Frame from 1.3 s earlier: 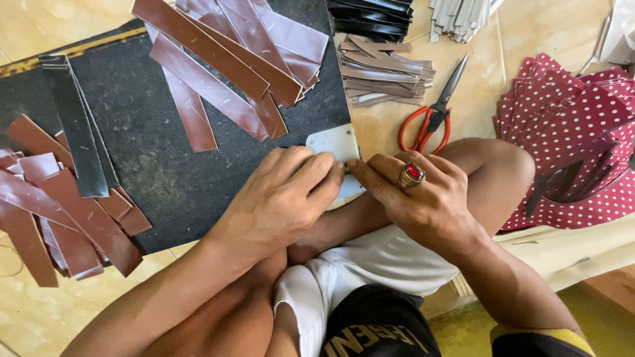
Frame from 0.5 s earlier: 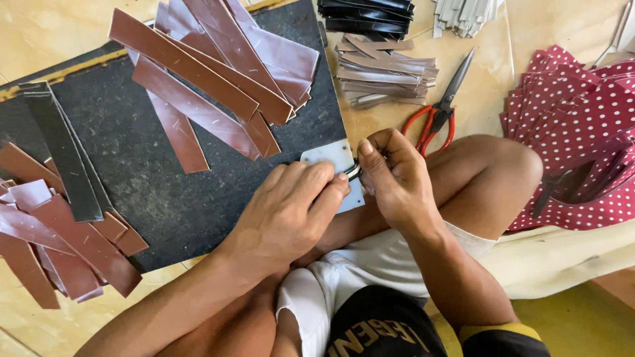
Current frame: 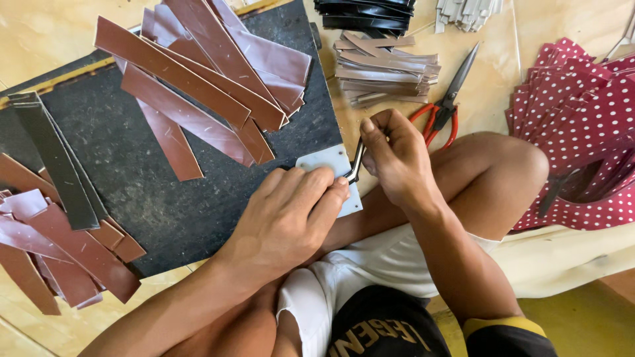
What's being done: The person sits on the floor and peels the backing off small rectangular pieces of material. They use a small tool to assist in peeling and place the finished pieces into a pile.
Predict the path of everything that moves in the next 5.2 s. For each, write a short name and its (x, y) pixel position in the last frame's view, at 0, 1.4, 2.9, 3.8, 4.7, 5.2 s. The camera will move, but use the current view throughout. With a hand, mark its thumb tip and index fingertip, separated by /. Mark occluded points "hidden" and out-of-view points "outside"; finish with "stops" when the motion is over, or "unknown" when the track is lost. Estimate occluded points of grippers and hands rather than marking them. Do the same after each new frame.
black strip with cream backing: (357, 162) outside hidden hidden hidden hidden
black strip with cream backing: (55, 164) (43, 129) (112, 113) (314, 185) (329, 189) (344, 172)
left hand: (336, 198)/(338, 181) (77, 156)/(9, 129) (126, 126)/(80, 108) (306, 208)/(314, 172) (315, 214)/(325, 193) (332, 199)/(332, 185)
right hand: (365, 123)/(367, 137) outside (432, 104)/(436, 99) (357, 179)/(350, 164) (375, 184)/(363, 174) (359, 148)/(358, 157)

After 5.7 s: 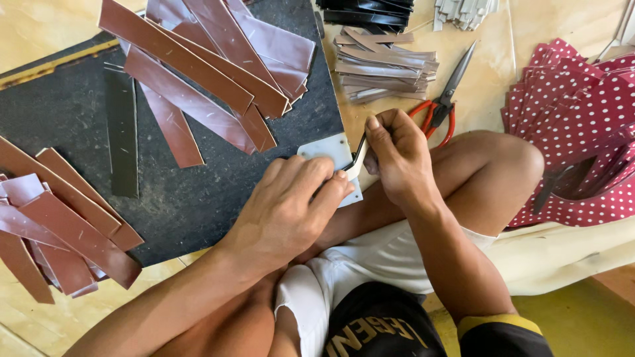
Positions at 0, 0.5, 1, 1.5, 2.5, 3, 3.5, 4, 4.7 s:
black strip with cream backing: (356, 165) (382, 125) (338, 201) (333, 184) (344, 169) (352, 166) (365, 147) (450, 37) hidden
black strip with cream backing: (122, 132) (122, 132) (122, 132) (122, 132) (122, 132) (122, 132) (122, 132) (122, 132) (54, 134)
left hand: (344, 194)/(341, 179) (352, 199)/(359, 166) (342, 179)/(344, 153) (319, 204)/(325, 180) (331, 198)/(343, 172) (331, 195)/(341, 174) (342, 190)/(347, 168) (220, 150)/(208, 118) (48, 157)/(34, 141)
right hand: (371, 119)/(369, 132) (420, 92)/(412, 106) (336, 249)/(344, 241) (357, 185)/(350, 167) (361, 151)/(361, 158) (368, 132)/(366, 143) (381, 106)/(380, 119) (515, 24)/(506, 36) (452, 33)/(448, 33)

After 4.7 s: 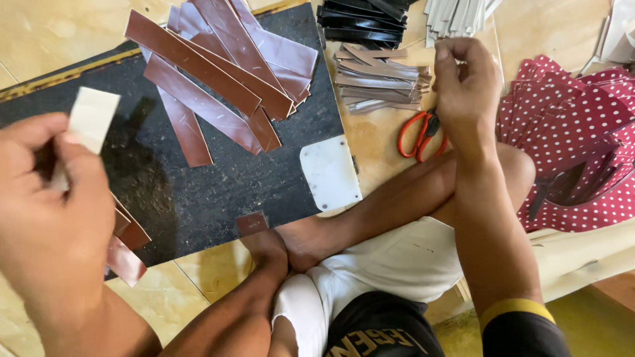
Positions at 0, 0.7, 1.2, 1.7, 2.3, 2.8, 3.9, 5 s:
black strip with cream backing: (84, 134) (334, 181) (341, 181) (348, 177) (364, 162) (384, 156) (330, 181) (348, 170)
left hand: (77, 154)/(67, 139) (323, 205)/(331, 171) (323, 208)/(335, 183) (333, 199)/(337, 182) (342, 194)/(340, 183) (360, 210)/(350, 167) (319, 202)/(325, 171) (328, 199)/(338, 173)
right hand: (443, 51)/(440, 51) (361, 178)/(354, 165) (389, 179)/(364, 164) (359, 155)/(359, 163) (381, 123)/(380, 136) (450, 175)/(445, 168) (359, 183)/(348, 168) (359, 149)/(358, 158)

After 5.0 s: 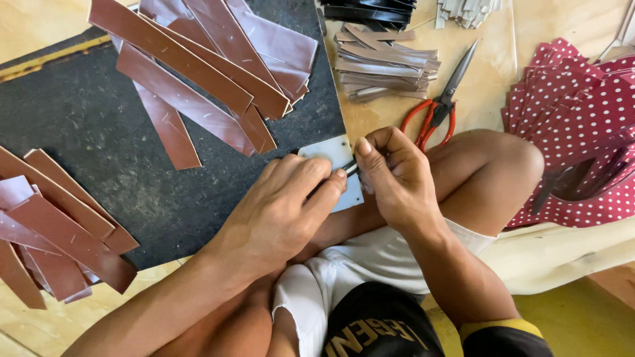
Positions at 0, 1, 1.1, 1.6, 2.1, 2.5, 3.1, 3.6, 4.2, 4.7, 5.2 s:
black strip with cream backing: (349, 168) (361, 146) (363, 145) (415, 100) outside hidden hidden hidden hidden hidden hidden
bunch of brown strips: (53, 228) (53, 228) (53, 228) (53, 228) (53, 228) (53, 228) (140, 130) (31, 142) outside hidden hidden
left hand: (327, 202)/(339, 176) (337, 190)/(345, 171) (340, 190)/(347, 170) (360, 194)/(375, 169) (346, 212)/(370, 192) (293, 291)/(307, 276) (154, 141)/(91, 107) (71, 120)/outside outside unknown
right hand: (361, 145)/(360, 154) (371, 105)/(373, 121) (372, 100)/(374, 117) (471, 61)/(459, 72) outside (556, 111)/(560, 91) (317, 267)/(253, 221) (246, 199)/(211, 195) (605, 312)/(580, 246) (591, 213)/(545, 219) (573, 313)/outside

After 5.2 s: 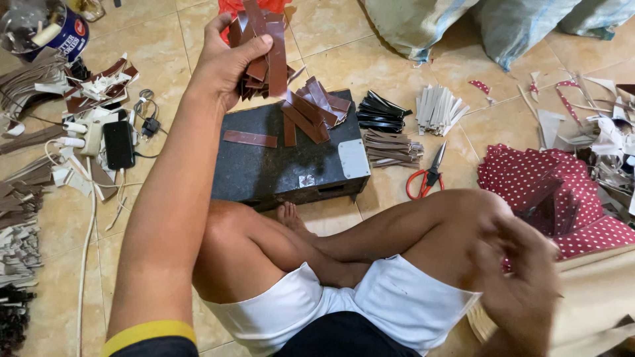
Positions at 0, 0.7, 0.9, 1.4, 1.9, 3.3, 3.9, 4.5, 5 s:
bunch of brown strips: (260, 52) (229, 180) (251, 180) (287, 194) (296, 210) (309, 193) (239, 213) (258, 216) (264, 227)
left hand: (264, 46)/(230, 17) (238, 176)/(187, 154) (244, 181)/(205, 157) (275, 204)/(279, 186) (280, 220)/(276, 192) (273, 190)/(268, 180) (210, 205)/(213, 202) (240, 205)/(238, 196) (259, 211)/(255, 196)
right hand: (484, 250)/(507, 225) (285, 147)/(303, 116) (268, 196)/(273, 173) (287, 197)/(292, 171) (309, 218)/(302, 197) (309, 194)/(312, 176) (289, 134)/(299, 115) (277, 166)/(279, 125) (283, 241)/(261, 233)

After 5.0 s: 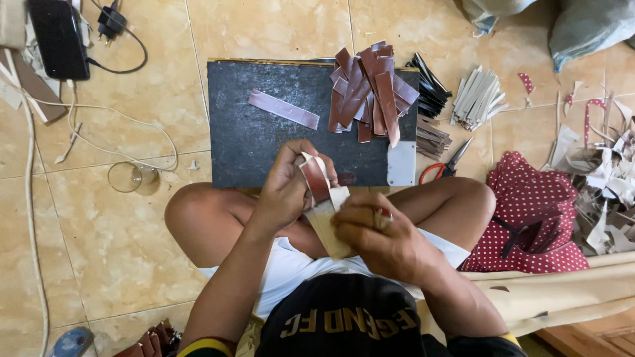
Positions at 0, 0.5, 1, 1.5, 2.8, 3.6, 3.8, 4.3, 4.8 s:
bunch of brown strips: (323, 203) (255, 161) (297, 187) (291, 174) hidden hidden hidden hidden hidden
glossy brown strip: (284, 109) (284, 109) (284, 109) (284, 109) (284, 109) (294, 116) (329, 103) hidden hidden
brown strip: hidden hidden hidden hidden (375, 79) (308, 23) (308, 23) (311, 29) (307, 62)
brown strip with cream backing: hidden hidden hidden hidden (304, 164) (402, 90) hidden hidden hidden
left hand: (312, 173)/(313, 155) (229, 140)/(229, 132) (288, 153)/(288, 143) (291, 147)/(293, 121) (277, 191)/(287, 185) (294, 120)/(291, 106) (315, 120)/(308, 113) (312, 28)/(306, 9) (303, 57)/(302, 55)
right hand: (355, 238)/(340, 230) (447, 147)/(456, 133) (328, 200)/(326, 194) (375, 119)/(415, 76) (393, 133)/(399, 109) (412, 110)/(417, 95) (379, 136)/(396, 109) (424, 173)/(437, 159) (415, 178)/(427, 166)

